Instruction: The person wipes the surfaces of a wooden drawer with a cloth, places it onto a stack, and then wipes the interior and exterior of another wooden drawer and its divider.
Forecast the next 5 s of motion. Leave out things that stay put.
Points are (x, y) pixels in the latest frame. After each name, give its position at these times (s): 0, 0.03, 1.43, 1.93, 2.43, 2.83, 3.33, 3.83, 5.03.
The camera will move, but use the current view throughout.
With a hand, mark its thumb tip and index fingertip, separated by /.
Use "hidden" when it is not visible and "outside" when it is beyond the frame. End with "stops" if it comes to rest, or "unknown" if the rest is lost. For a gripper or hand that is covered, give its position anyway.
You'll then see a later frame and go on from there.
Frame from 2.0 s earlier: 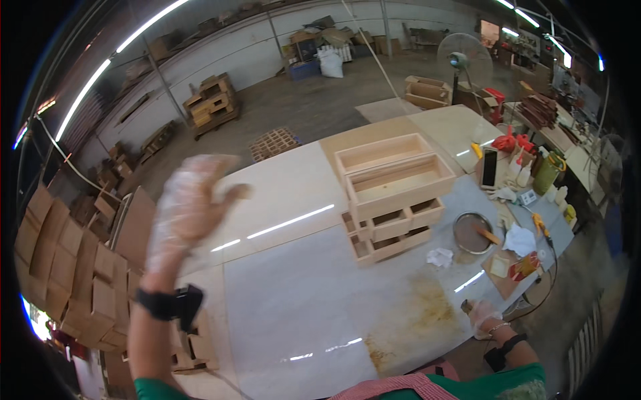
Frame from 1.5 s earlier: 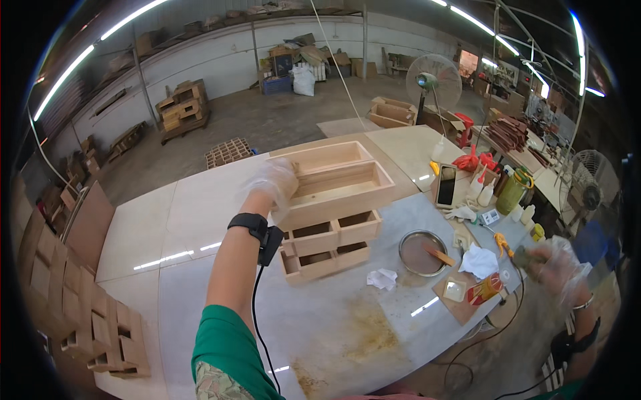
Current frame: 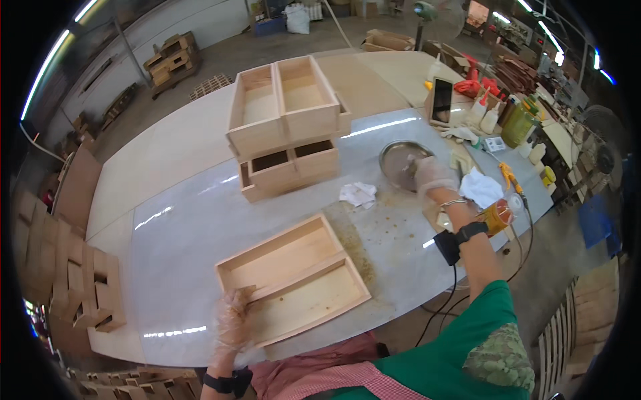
long wooden drawer: (304, 303) (306, 301) (304, 301) (289, 310) (291, 312) (292, 308) (289, 312) (300, 302) (294, 301)
long wooden drawer: (280, 258) (281, 257) (257, 268) (254, 259) (268, 257) (259, 267) (289, 249) (269, 261) (271, 251)
small stained greenish cloth: (413, 165) (413, 164) (239, 299) (234, 296) (225, 287) (261, 230) (215, 268) (330, 213) (316, 254)
left hand: (254, 306)/(251, 293) (254, 305)/(252, 292) (256, 317)/(250, 296) (272, 322)/(268, 308) (269, 311)/(269, 303) (263, 301)/(262, 290) (262, 305)/(262, 294) (260, 300)/(259, 288) (260, 293)/(258, 286)
right hand: (419, 167)/(419, 166) (419, 165)/(420, 165) (261, 304)/(255, 298) (249, 298)/(234, 295) (242, 285)/(227, 284) (273, 229)/(271, 226) (232, 263)/(232, 260) (338, 219)/(338, 211) (326, 265)/(324, 256)

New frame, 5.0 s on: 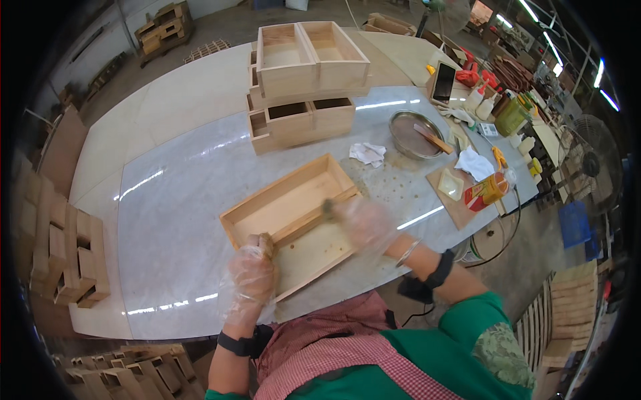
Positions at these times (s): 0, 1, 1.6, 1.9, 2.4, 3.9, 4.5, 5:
long wooden drawer: (311, 254) (321, 247) (322, 245) (322, 243) (313, 247) (313, 251) (316, 248) (312, 244)
small stained greenish cloth: (330, 209) (383, 222) (365, 235) (283, 289) (287, 262) (337, 261) (350, 210) (314, 215)
left hand: (269, 249)/(267, 242) (265, 249)/(265, 243) (261, 250)/(265, 238) (265, 246)/(267, 238) (258, 258)/(241, 237) (278, 301)/(268, 276) (299, 297)/(275, 264) (297, 290)/(273, 258)
right hand: (339, 220)/(337, 211) (386, 230)/(385, 217) (368, 249)/(367, 244) (309, 296)/(308, 289) (305, 273)/(289, 262) (354, 275)/(348, 265) (352, 230)/(345, 218) (325, 237)/(328, 234)

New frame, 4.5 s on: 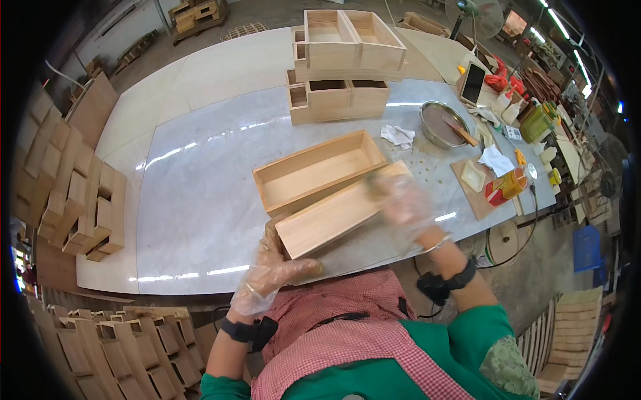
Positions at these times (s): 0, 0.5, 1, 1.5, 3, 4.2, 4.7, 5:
long wooden drawer: (340, 212) (336, 211) (341, 209) (345, 201) (336, 211) (360, 172) (367, 154) (354, 174)
small stained greenish cloth: (375, 184) (341, 183) (385, 194) (281, 238) (392, 172) (389, 139) (387, 111) (327, 118)
left hand: (318, 257)/(298, 224) (316, 255)/(297, 220) (317, 252)/(296, 218) (313, 256)/(297, 226) (321, 257)/(301, 223) (359, 207)/(336, 132) (383, 178)/(363, 126) (383, 178)/(366, 132)
right hand: (374, 203)/(369, 191) (349, 204)/(353, 202) (390, 198)/(391, 193) (304, 252)/(299, 243) (399, 191)/(397, 178) (421, 154)/(402, 127) (402, 132)/(385, 120) (372, 142)/(364, 131)

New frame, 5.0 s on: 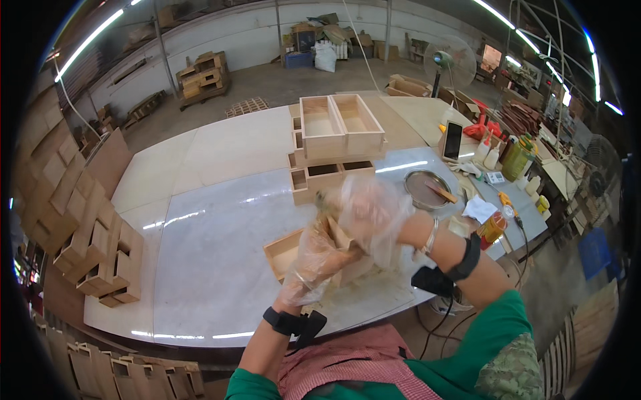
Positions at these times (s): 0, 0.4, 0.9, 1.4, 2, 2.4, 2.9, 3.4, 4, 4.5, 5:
long wooden drawer: (349, 245) (358, 215) (367, 214) (362, 229) (355, 232) (382, 243) (360, 259) (328, 287) (349, 269) (354, 267) (347, 272)
small stained greenish cloth: (324, 203) (337, 215) (335, 224) (364, 177) (386, 201) (436, 206) (436, 201) (436, 197) (307, 296) (310, 285) (290, 315)
left hand: (370, 247)/(355, 212) (368, 249)/(352, 210) (361, 254)/(346, 221) (369, 248)/(349, 209) (363, 250)/(343, 213) (385, 259)/(369, 220) (359, 290)/(346, 244) (299, 338)/(271, 302) (323, 318)/(308, 292) (323, 317)/(309, 293) (319, 321)/(303, 296)
right hand: (360, 219)/(353, 212) (367, 241)/(361, 230) (354, 250)/(344, 237) (377, 181)/(367, 171) (394, 215)/(388, 208) (436, 210)/(434, 208) (431, 198)/(431, 195) (437, 198)/(436, 197) (329, 302)/(323, 297) (327, 297)/(326, 292) (309, 321)/(305, 314)

